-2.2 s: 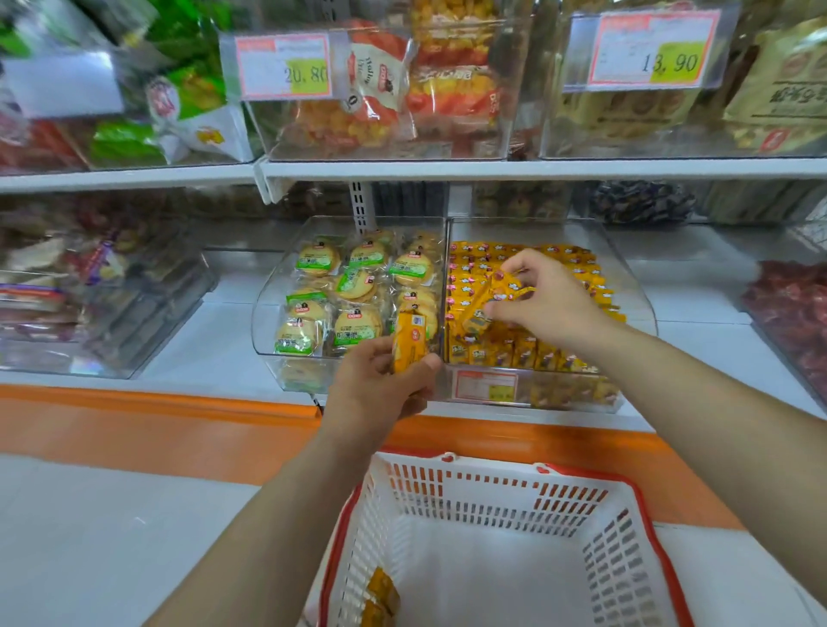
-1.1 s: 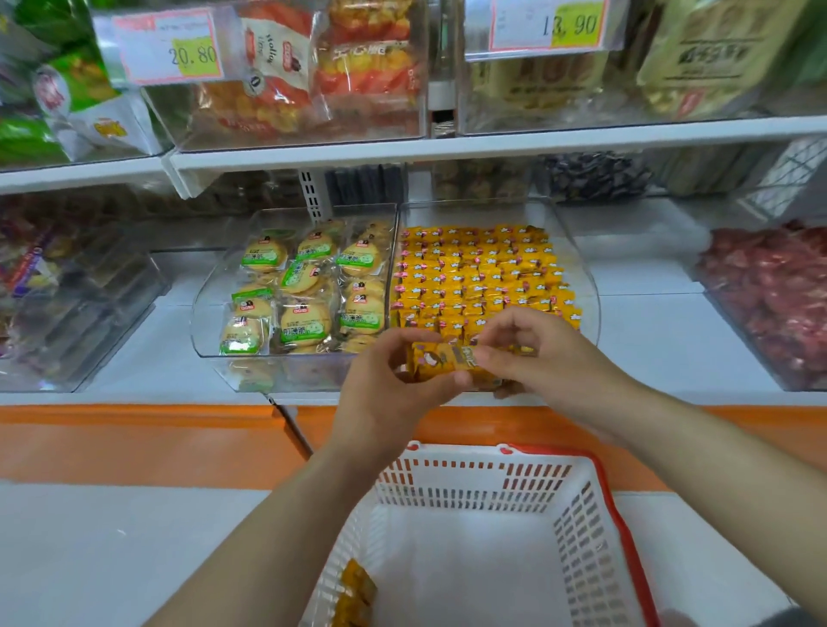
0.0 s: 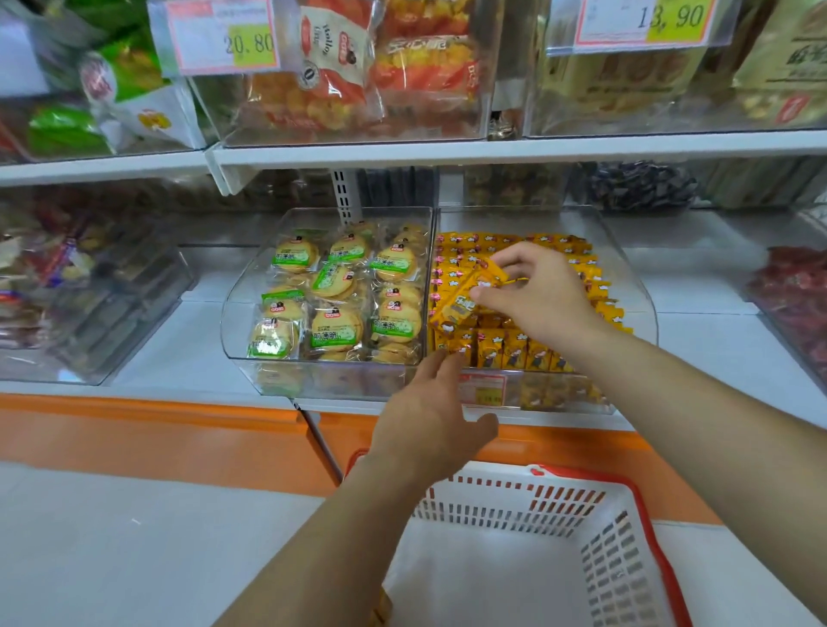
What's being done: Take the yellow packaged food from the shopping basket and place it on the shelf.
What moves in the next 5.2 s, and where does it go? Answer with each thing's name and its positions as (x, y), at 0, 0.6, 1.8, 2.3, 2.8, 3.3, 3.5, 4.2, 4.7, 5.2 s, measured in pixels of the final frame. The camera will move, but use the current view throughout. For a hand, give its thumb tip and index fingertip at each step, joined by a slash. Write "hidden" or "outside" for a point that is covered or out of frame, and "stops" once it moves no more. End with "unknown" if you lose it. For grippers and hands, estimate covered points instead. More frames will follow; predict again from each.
yellow snack packet: (468, 292) (452, 335) hidden hidden hidden hidden hidden hidden hidden hidden
yellow snack packet: hidden hidden outside outside (504, 579) (565, 509) (585, 486) (582, 423) (661, 322) (622, 365)
yellow snack packet: hidden hidden outside outside (491, 591) (547, 524) (558, 500) (537, 461) (533, 443) (520, 429)
yellow snack packet: hidden hidden hidden outside (468, 558) (519, 495) (528, 476) (499, 419) (502, 391) (494, 382)
yellow snack packet: hidden hidden hidden outside (450, 537) (475, 479) (489, 455) (460, 405) (464, 380) (461, 367)
left hand: (496, 410)/(461, 342) (444, 370)/(442, 345) (384, 614)/(382, 599) outside (455, 557)/(453, 558) (535, 520)/(536, 509) (568, 490)/(546, 467) (544, 431)/(514, 396) (550, 414)/(510, 382) (537, 398)/(505, 368)
right hand: (467, 285)/(484, 260) (435, 347)/(441, 334) outside outside (495, 542)/(489, 551) (544, 454)/(517, 470) (566, 432)/(531, 439) (572, 377)/(526, 386) (646, 319)/(671, 288) (620, 368)/(621, 337)

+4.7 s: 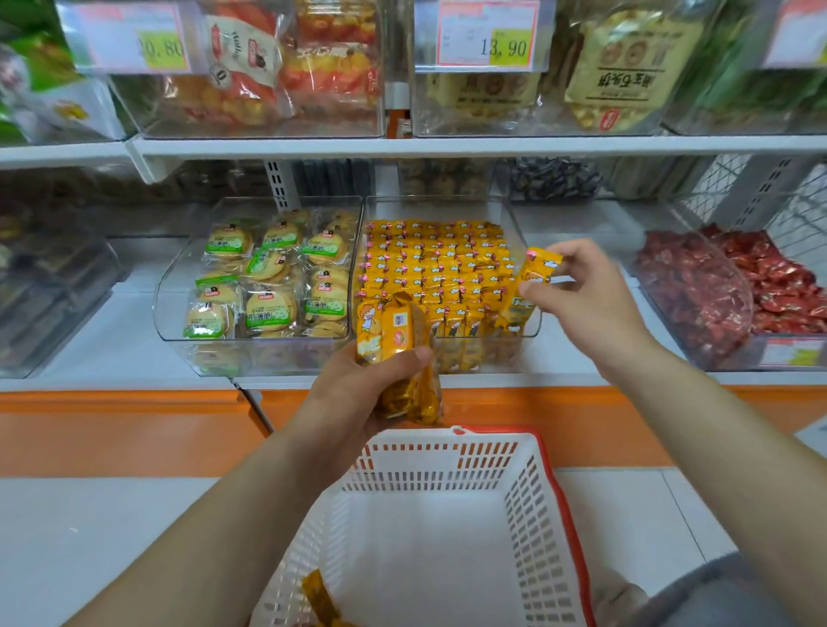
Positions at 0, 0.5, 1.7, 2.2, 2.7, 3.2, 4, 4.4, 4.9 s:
yellow snack packet: (527, 287) (515, 328) (514, 334) hidden hidden hidden hidden hidden hidden
yellow snack packet: (425, 385) (419, 378) (422, 378) (449, 367) (517, 295) (498, 316) (493, 328) hidden hidden
yellow snack packet: (401, 346) (398, 341) (402, 343) (419, 348) (431, 351) (430, 358) (422, 361) (439, 361) (455, 351)
yellow snack packet: (370, 339) (370, 330) (376, 334) (391, 334) (399, 337) (399, 343) (392, 349) (409, 351) (419, 352)
left hand: (430, 358)/(413, 342) (425, 348)/(413, 332) (427, 347)/(419, 335) (447, 350)/(442, 337) (444, 350)/(435, 351) (444, 354)/(434, 353) (431, 355)/(423, 351) (443, 356)/(438, 350) (447, 354)/(448, 352)
right hand: (515, 285)/(535, 260) (513, 331)/(514, 305) (505, 321)/(504, 319) (461, 334)/(451, 305) (520, 291)/(536, 265) (495, 316)/(487, 294) (496, 323)/(483, 320) (452, 322)/(443, 307) (468, 327)/(454, 299)

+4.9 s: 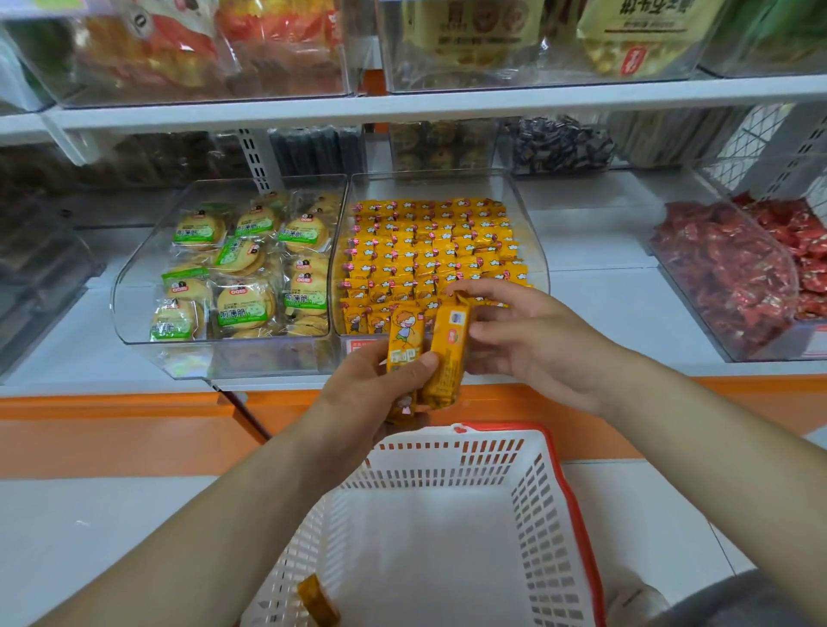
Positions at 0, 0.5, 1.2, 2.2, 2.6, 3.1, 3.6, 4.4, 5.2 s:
yellow snack packet: (447, 352) (450, 354) (474, 309) hidden hidden hidden hidden hidden hidden
yellow snack packet: (404, 354) (399, 348) (390, 340) (414, 335) (445, 325) (437, 289) (453, 308) hidden hidden
left hand: (436, 358)/(439, 352) (439, 366)/(433, 349) (406, 342)/(404, 336) (402, 327)/(424, 329) (444, 343)/(431, 319) (439, 298)/(425, 250) (446, 328)/(461, 284) (462, 291)/(463, 291) (467, 294)/(467, 289)
right hand: (462, 323)/(445, 291) (455, 319)/(451, 294) (473, 308)/(458, 281) (447, 290)/(437, 272) (459, 293)/(455, 271) (469, 242)/(461, 219) (480, 304)/(467, 286) (477, 360)/(458, 318) (456, 356)/(444, 324)

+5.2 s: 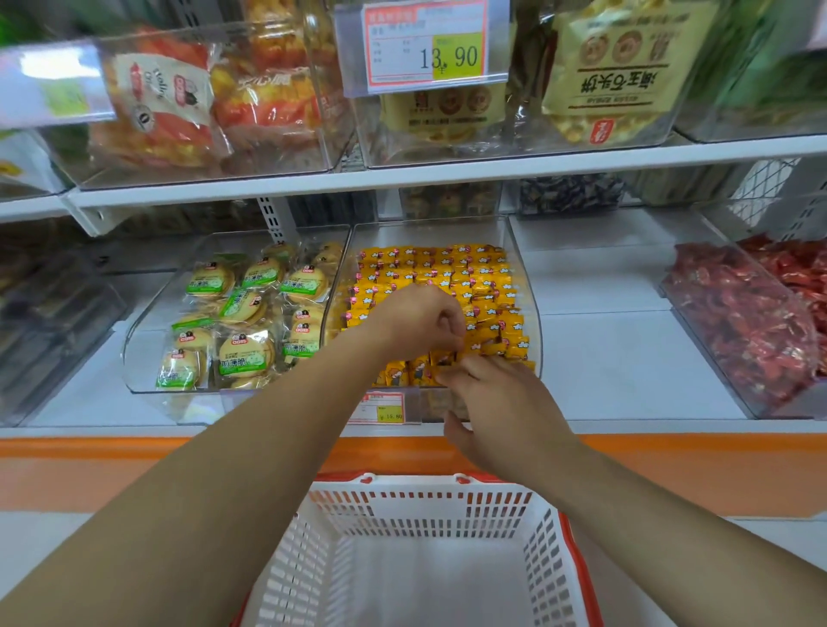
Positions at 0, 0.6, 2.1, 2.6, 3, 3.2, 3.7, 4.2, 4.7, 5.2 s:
yellow snack packet: hidden hidden hidden hidden outside outside (391, 575) (390, 546) (331, 510) (286, 502)
yellow snack packet: hidden hidden hidden hidden outside outside (358, 561) (345, 537) (298, 524) (258, 499)
yellow snack packet: hidden hidden outside outside outside (312, 625) (339, 527) (312, 521) (266, 508) (224, 488)
left hand: (461, 345)/(460, 340) (441, 360)/(445, 343) outside outside outside outside/(235, 579) (389, 601)/(382, 534) (352, 524)/(365, 514) (308, 505)/(320, 486) (282, 502)/(289, 461)
right hand: (446, 411)/(436, 377) (453, 400)/(463, 345) outside outside outside outside/(308, 610) (370, 590)/(357, 522) (346, 475)/(351, 498) (319, 499)/(336, 472) (277, 481)/(290, 490)

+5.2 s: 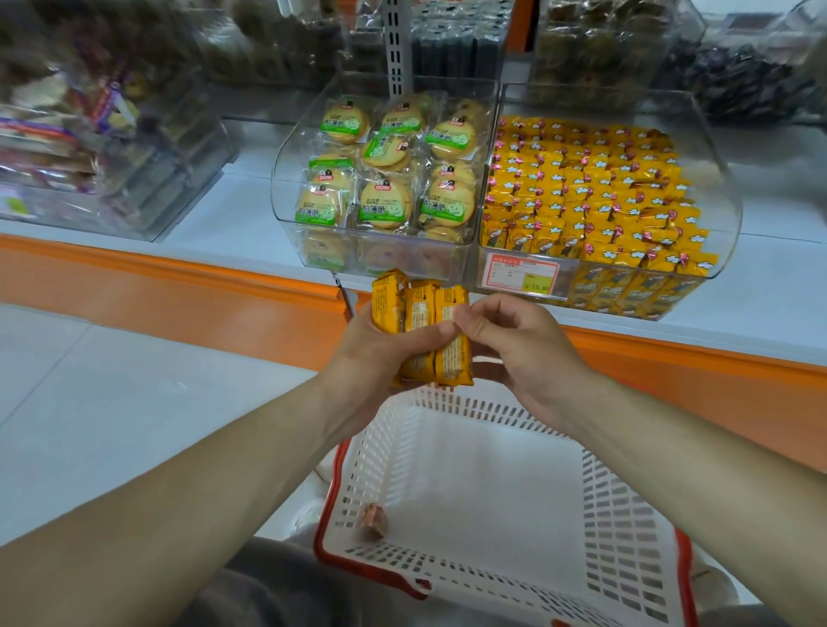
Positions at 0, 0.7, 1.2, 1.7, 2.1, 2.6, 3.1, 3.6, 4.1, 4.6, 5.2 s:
yellow snack packet: (451, 336) (349, 451) (399, 412) (482, 268) (482, 242) (448, 219) (451, 221) (480, 225) (577, 231) (625, 189) (620, 194)
yellow snack packet: (419, 331) (351, 424) (402, 381) (459, 243) (447, 228) (416, 205) (422, 208) (449, 207) (511, 217) (502, 227) (502, 234)
yellow snack packet: (388, 314) (352, 397) (399, 353) (439, 205) (412, 203) (382, 178) (391, 181) (417, 183) (477, 188) (472, 199) (472, 207)
pink snack packet: (373, 520) (375, 503) (442, 448) (573, 299) (558, 245) (548, 165) (514, 206) (514, 211) hidden hidden hidden
left hand: (456, 332)/(439, 307) (356, 446)/(351, 387) (409, 411)/(399, 346) (497, 263)/(462, 198) (490, 234)/(457, 202) (452, 203)/(416, 180) (458, 203)/(423, 176) (484, 207)/(450, 177) (549, 219)/(523, 198) (535, 230)/(512, 206) (533, 238)/(508, 214)
right hand: (456, 311)/(457, 326) (356, 532)/(369, 515) (460, 440)/(453, 426) (596, 313)/(577, 279) (553, 263)/(536, 232) (523, 185)/(558, 150) (499, 212)/(509, 204) (506, 222)/(510, 192) (587, 187)/(588, 165) (648, 172)/(647, 143) (636, 195)/(650, 130)

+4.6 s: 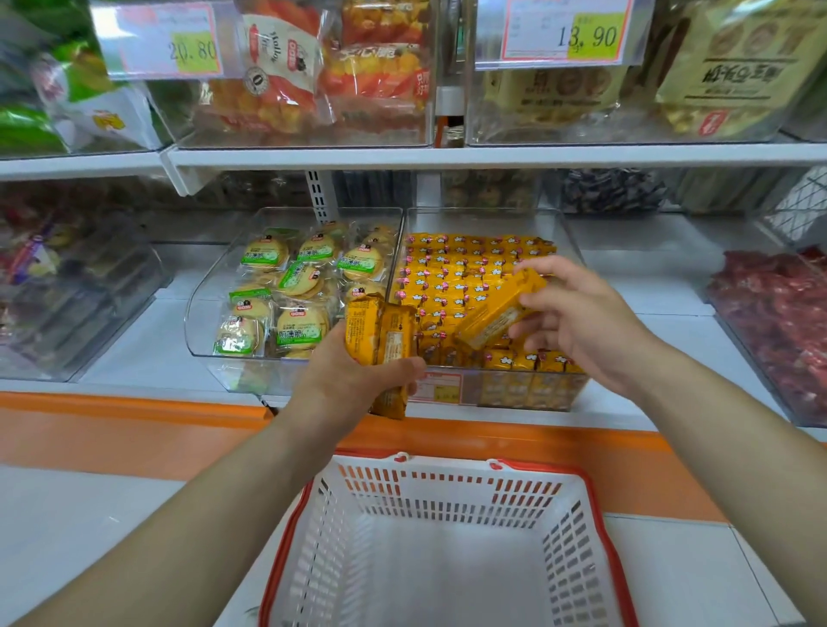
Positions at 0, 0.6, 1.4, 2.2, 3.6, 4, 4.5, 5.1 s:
yellow snack packet: (499, 310) (496, 314) (456, 283) (479, 311) (481, 341) hidden hidden hidden
yellow snack packet: (394, 356) (396, 360) (393, 339) (377, 347) (391, 354) (438, 355) (479, 341) (468, 349)
yellow snack packet: (363, 334) (366, 339) (356, 323) (345, 327) (362, 334) (406, 343) (427, 348) (397, 333)
left hand: (423, 357)/(403, 333) (423, 363)/(402, 339) (420, 341)/(402, 320) (406, 342)/(385, 321) (416, 351)/(397, 332) (435, 362)/(436, 339) (459, 364)/(456, 341) (426, 350)/(419, 328)
right hand: (513, 296)/(507, 272) (510, 313)/(507, 264) (478, 305)/(496, 291) (468, 314)/(497, 277) (465, 346)/(456, 333) (453, 324)/(450, 304) (489, 313)/(494, 281) (482, 309)/(475, 324)

